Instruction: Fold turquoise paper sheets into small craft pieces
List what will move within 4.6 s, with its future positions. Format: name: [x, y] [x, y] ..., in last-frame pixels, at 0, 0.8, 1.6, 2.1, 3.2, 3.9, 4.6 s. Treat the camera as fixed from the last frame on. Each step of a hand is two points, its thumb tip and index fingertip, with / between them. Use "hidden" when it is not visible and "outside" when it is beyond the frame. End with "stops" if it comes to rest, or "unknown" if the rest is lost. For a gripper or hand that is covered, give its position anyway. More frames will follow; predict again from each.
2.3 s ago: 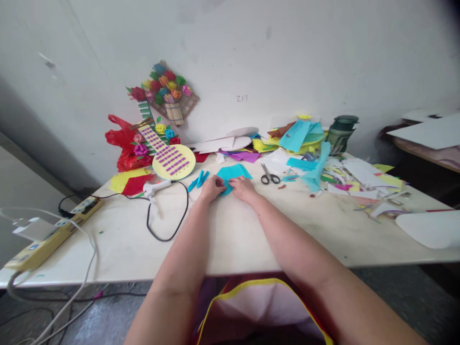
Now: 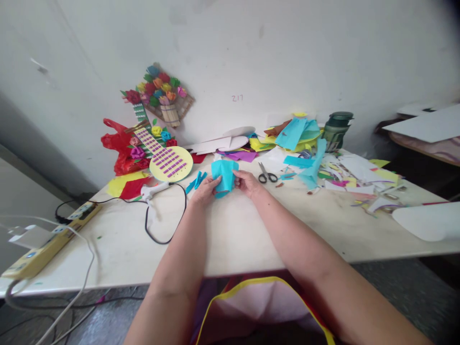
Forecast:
creased turquoise paper square: [224, 177] [222, 180] [222, 193] [224, 195] stops
left hand: [223, 177]/[224, 179] [220, 176]/[219, 173] [207, 170]/[221, 177] [220, 184]/[219, 184] [218, 185]/[221, 181] [216, 183]/[221, 180] [220, 183]/[219, 185]
right hand: [232, 170]/[237, 175] [230, 176]/[235, 178] [227, 186]/[232, 185] [227, 186]/[232, 185] [232, 184]/[226, 180] [228, 181]/[229, 181] [228, 182]/[226, 180]

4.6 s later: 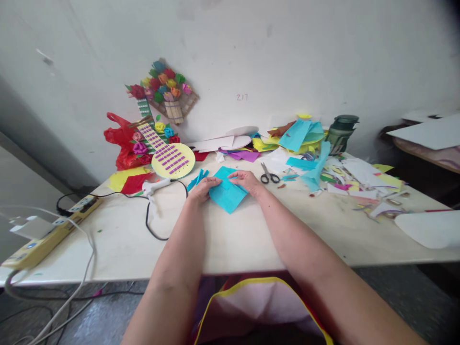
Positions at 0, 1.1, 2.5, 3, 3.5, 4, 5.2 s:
right hand: [229, 181]/[228, 179] [230, 184]/[236, 186] [230, 182]/[237, 184] [229, 184]/[236, 186] [232, 169]/[230, 176] [229, 181]/[230, 179] [228, 179]/[230, 180]

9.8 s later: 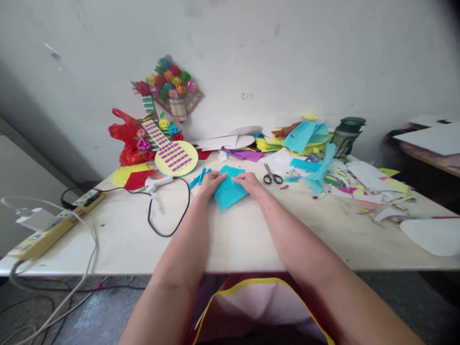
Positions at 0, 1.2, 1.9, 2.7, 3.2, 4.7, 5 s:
creased turquoise paper square: [229, 192] [231, 183] [234, 180] [232, 185] stops
right hand: [231, 178]/[239, 184] [230, 175]/[230, 174] [230, 178]/[233, 174] [227, 185]/[229, 179] [230, 174]/[234, 181] [234, 178]/[226, 174] [236, 177]/[227, 177]

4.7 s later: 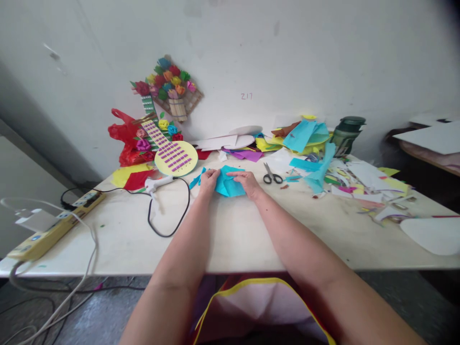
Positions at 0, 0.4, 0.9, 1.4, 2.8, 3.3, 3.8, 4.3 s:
right hand: [234, 178]/[226, 174] [236, 177]/[227, 177] [235, 173]/[228, 178] [233, 175]/[228, 179] [231, 176]/[235, 181] stops

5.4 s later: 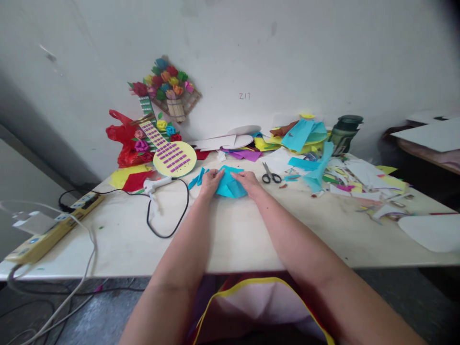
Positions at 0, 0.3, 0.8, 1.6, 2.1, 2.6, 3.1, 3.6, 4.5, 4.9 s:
right hand: [231, 173]/[238, 181] [231, 174]/[236, 180] [233, 167]/[234, 175] [228, 177]/[230, 179] [230, 184]/[235, 186] [231, 178]/[236, 179] [232, 178]/[236, 180] [232, 179]/[233, 179] [236, 176]/[229, 176] [231, 178]/[229, 176]

